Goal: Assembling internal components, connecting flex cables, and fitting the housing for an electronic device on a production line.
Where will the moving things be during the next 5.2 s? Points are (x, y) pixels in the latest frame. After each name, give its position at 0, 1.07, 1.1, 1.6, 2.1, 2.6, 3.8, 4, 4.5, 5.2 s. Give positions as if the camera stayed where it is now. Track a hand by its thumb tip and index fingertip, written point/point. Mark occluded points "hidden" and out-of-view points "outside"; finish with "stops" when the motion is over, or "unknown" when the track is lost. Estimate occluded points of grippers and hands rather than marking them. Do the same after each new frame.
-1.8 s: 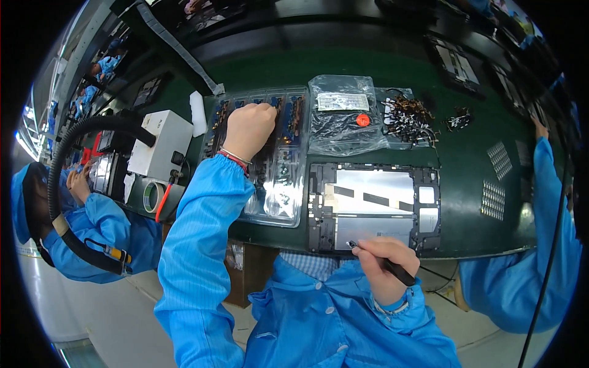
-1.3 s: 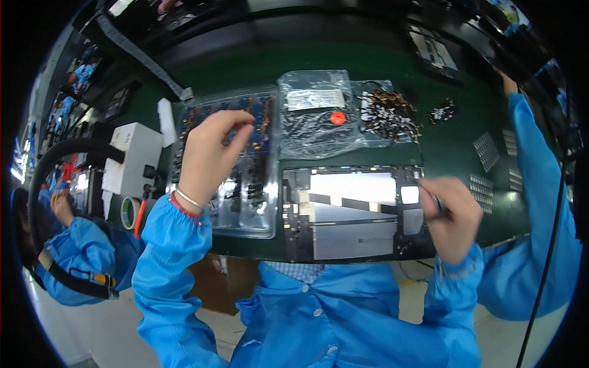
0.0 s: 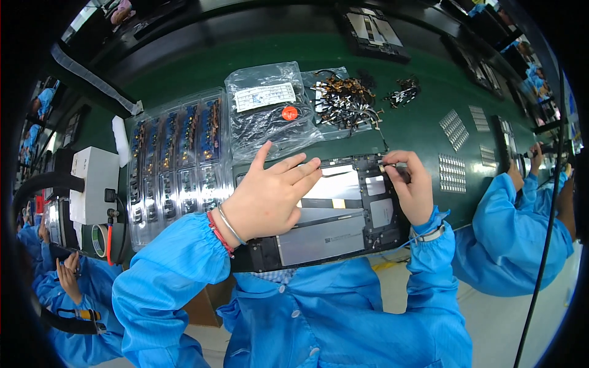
black tablet housing with silver interior: (322, 212) (322, 212) (322, 212) (315, 213) (318, 231) (396, 241) (321, 213) (328, 223) (196, 25) (163, 59)
black tweezers: (399, 170) (366, 177) (368, 178) (326, 180) (334, 202) hidden (409, 195) hidden hidden hidden
left hand: (289, 198)/(321, 167) (334, 203)/(337, 182) (338, 201)/(338, 179) (317, 273)/(336, 264) (339, 270)/(336, 247) (382, 272)/(417, 257) (271, 280)/(253, 260) (275, 285)/(256, 265) (252, 254)/(250, 255) (188, 174)/(201, 136)
right hand: (389, 171)/(386, 158) (380, 178)/(376, 152) (381, 177)/(378, 151) (345, 171)/(321, 156) (349, 193)/(329, 170) (411, 151)/(419, 107) (395, 204)/(398, 177) (402, 230)/(408, 204) (268, 18)/(273, 18) (259, 49)/(253, 39)

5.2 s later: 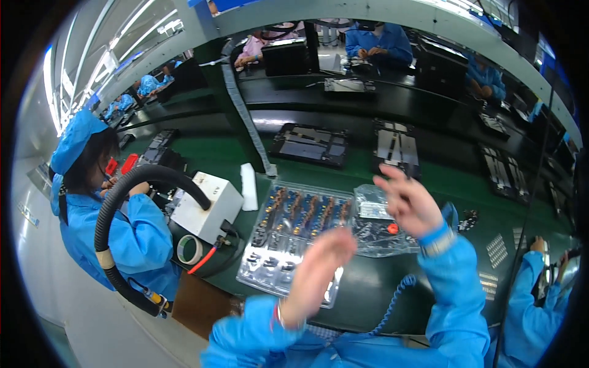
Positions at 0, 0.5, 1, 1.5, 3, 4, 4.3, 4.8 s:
black tablet housing with silver interior: (396, 147) (390, 140) (419, 151) (405, 297) (382, 295) (391, 298) stops
black tweezers: hidden (416, 307) (475, 275) (467, 312) (403, 254) (471, 308) (382, 357) (203, 309)
left hand: (338, 250)/(348, 229) (381, 147)/(385, 151) (381, 153)/(384, 154) (362, 336)/(368, 310) (387, 284)/(383, 258) (386, 333)/(394, 318) (373, 337)/(382, 327) (184, 313)/(189, 299)
right hand: (393, 182)/(387, 168) (404, 298)/(405, 289) (464, 264)/(463, 251) (452, 309)/(447, 297) (390, 257)/(389, 248) (445, 308)/(442, 305) (385, 362)/(375, 356) (194, 308)/(189, 308)

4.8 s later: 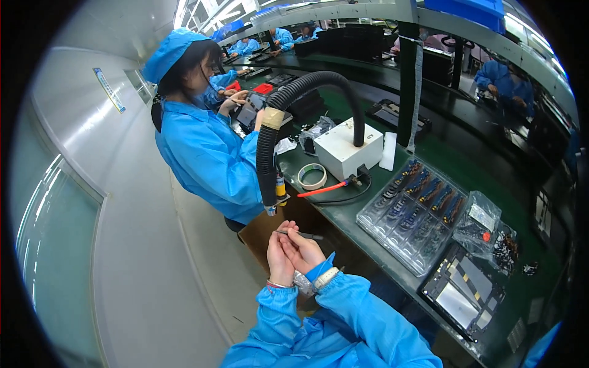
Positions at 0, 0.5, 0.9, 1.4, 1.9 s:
black tweezers: (300, 235) (296, 233) (401, 306) (502, 275) (491, 278)
left hand: (275, 232)/(288, 222) (269, 230)/(280, 220) (330, 243)/(347, 238) (470, 277)/(476, 266) (469, 276)/(479, 265)
right hand: (293, 230)/(287, 228) (286, 228)/(282, 227) (397, 308)/(389, 298) (491, 273)/(491, 268) (484, 275)/(484, 270)

